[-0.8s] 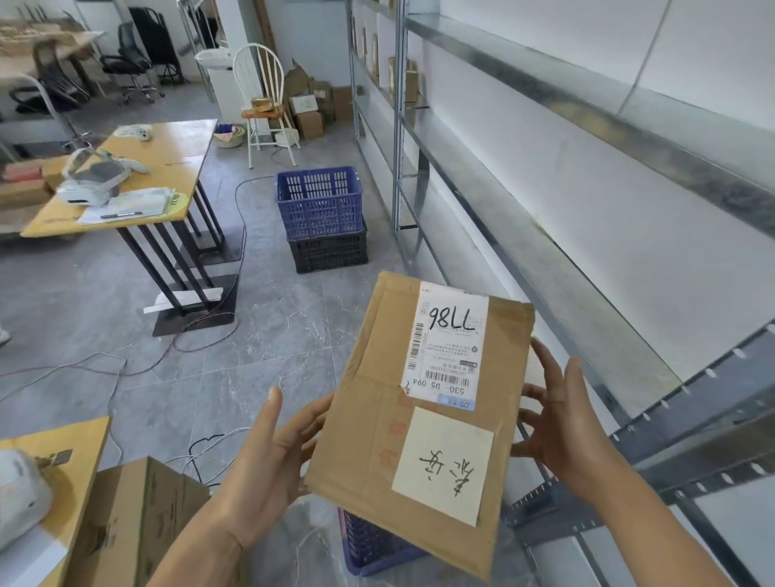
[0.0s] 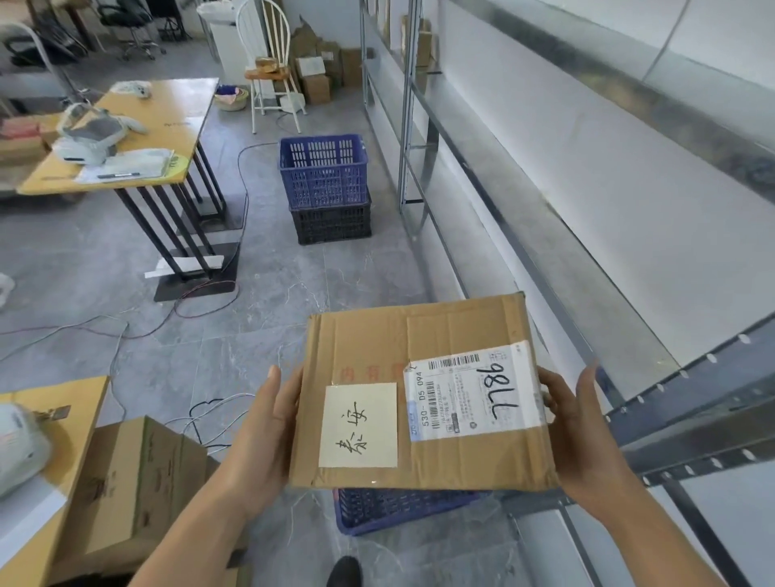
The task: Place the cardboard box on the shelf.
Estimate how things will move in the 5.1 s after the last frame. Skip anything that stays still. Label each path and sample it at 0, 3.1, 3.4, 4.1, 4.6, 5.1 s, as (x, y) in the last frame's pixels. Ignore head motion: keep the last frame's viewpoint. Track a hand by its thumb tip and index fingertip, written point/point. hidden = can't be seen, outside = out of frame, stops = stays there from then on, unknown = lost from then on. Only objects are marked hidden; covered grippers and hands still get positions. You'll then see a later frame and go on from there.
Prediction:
small cardboard box with shipping label and yellow note: (421, 397) outside outside hidden hidden hidden
left hand: (281, 370)/(334, 365) (527, 469)/(603, 518) outside unknown
right hand: (587, 370)/(509, 363) outside unknown

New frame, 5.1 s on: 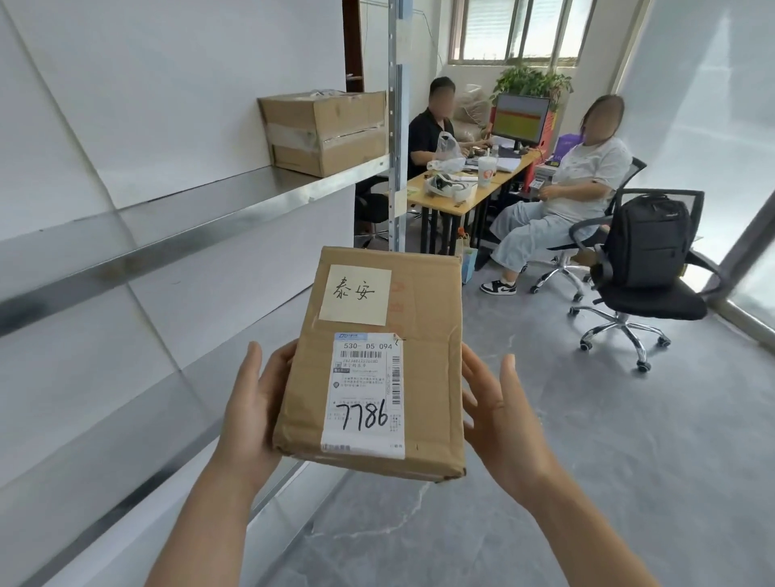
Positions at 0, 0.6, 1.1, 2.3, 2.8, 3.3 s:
small cardboard box with shipping label and yellow note: (375, 361) (427, 280) (408, 266) (364, 251) (356, 257) (353, 259)
left hand: (259, 344)/(316, 346) (363, 275)/(389, 284) (355, 272)/(374, 274) (296, 263)/(314, 259) (296, 258)/(310, 261) (297, 260)/(310, 264)
right hand: (500, 354)/(447, 342) (499, 248)/(458, 265) (464, 230)/(433, 254) (413, 221)/(398, 229) (401, 232)/(389, 243) (396, 236)/(384, 251)

